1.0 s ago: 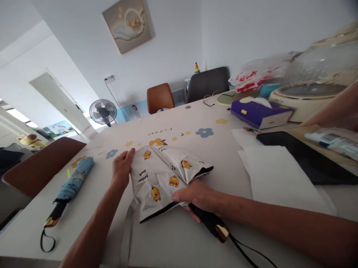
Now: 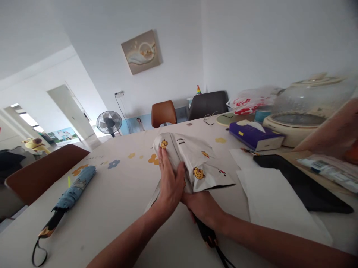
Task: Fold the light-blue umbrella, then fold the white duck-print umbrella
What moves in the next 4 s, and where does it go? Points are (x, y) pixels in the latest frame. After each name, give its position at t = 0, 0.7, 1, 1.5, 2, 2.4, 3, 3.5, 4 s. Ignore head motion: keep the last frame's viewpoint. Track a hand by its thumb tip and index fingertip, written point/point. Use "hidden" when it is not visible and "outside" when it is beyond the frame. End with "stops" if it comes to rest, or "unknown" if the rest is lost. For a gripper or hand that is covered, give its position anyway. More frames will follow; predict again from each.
white duck-print umbrella: (186, 171) (183, 174) (178, 175) (179, 174) (185, 186) (188, 184) (181, 178) (183, 181) (187, 188)
left hand: (179, 164)/(164, 147) (166, 146)/(174, 144) (167, 145)/(174, 143) (165, 144)/(171, 144) (159, 152)/(155, 150) (169, 156)/(165, 151) (176, 166)/(178, 165) (174, 166)/(178, 168) (197, 163)/(210, 164)
right hand: (176, 192)/(178, 192) (178, 196)/(184, 200) (175, 197)/(177, 204) (175, 192)/(172, 190) (175, 190)/(180, 199) (175, 190)/(180, 199) (175, 187)/(174, 189) (175, 195)/(176, 199) (175, 199)/(177, 203)

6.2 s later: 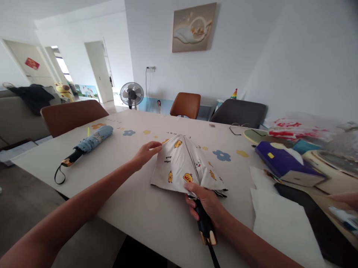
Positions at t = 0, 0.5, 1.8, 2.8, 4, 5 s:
white duck-print umbrella: (189, 173) (194, 166) (196, 167) (210, 153) (174, 140) (180, 167)
left hand: (161, 148)/(162, 146) (183, 134)/(181, 135) (181, 143)/(178, 149) (204, 150)/(201, 148) (167, 104)/(168, 107) (193, 157)/(200, 157)
right hand: (186, 183)/(191, 195) (193, 177)/(198, 191) (196, 175)/(199, 190) (195, 162)/(200, 168) (166, 156)/(160, 150) (172, 168)/(173, 174)

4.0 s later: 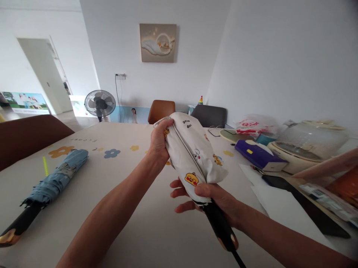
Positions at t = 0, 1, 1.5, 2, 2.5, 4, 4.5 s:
white duck-print umbrella: (194, 164) (193, 187) (193, 186) (204, 182) (198, 184) (198, 185) (195, 188)
left hand: (173, 121)/(172, 123) (201, 171)/(205, 169) (203, 174)/(211, 175) (199, 150)/(202, 148) (165, 187)/(164, 192) (166, 156)/(163, 155) (168, 163)/(165, 162)
right hand: (194, 189)/(177, 178) (188, 194)/(189, 200) (192, 192)/(192, 198) (194, 195)/(193, 197) (205, 172)/(196, 192) (197, 198)/(201, 209) (197, 199)/(198, 206)

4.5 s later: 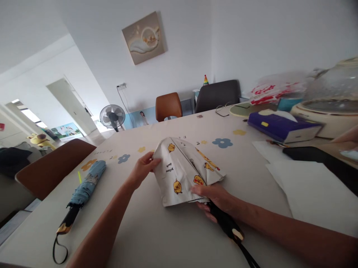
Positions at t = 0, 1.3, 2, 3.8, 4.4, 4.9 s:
white duck-print umbrella: (190, 177) (201, 164) (195, 168) (197, 165) (193, 166) (198, 166)
right hand: (191, 188)/(195, 194) (197, 189)/(195, 185) (191, 194)/(189, 195) (195, 183)/(207, 191) (194, 181)/(204, 189) (197, 171)/(205, 180)

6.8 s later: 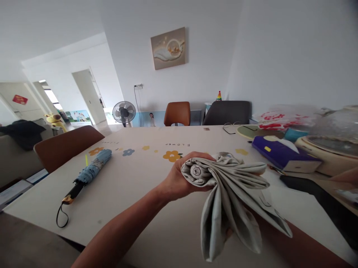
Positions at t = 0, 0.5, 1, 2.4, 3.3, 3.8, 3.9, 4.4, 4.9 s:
white duck-print umbrella: (224, 190) (217, 182) (195, 180) (189, 184) (185, 181) (189, 175) (189, 176) (190, 175) (199, 170)
left hand: (216, 188)/(215, 162) (207, 161)/(198, 139) (174, 154)/(169, 148) (165, 187)/(163, 191) (164, 197)/(163, 204) (160, 151)/(161, 152) (162, 147)/(163, 151) (160, 155)/(158, 152) (192, 157)/(189, 151)

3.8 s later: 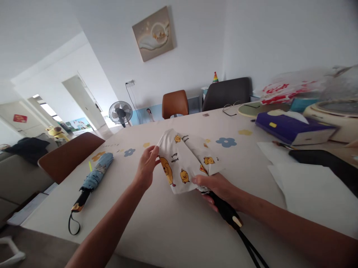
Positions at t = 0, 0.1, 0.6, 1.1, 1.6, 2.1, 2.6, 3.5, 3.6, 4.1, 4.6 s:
white duck-print umbrella: (190, 167) (190, 168) (191, 166) (200, 160) (197, 167) (192, 168) (187, 166) (191, 166) (191, 166) (189, 162) (188, 163)
left hand: (157, 147)/(159, 148) (158, 143)/(160, 146) (159, 151)/(156, 148) (190, 148)/(186, 142) (181, 143)/(188, 141) (177, 147)/(188, 148) unknown
right hand: (192, 179)/(201, 189) (192, 180)/(200, 189) (192, 181)/(200, 188) (195, 184)/(190, 171) (191, 188)/(198, 192) (186, 181)/(183, 183) (180, 174)/(185, 176) (182, 167)/(186, 172) (182, 168)/(186, 173) stops

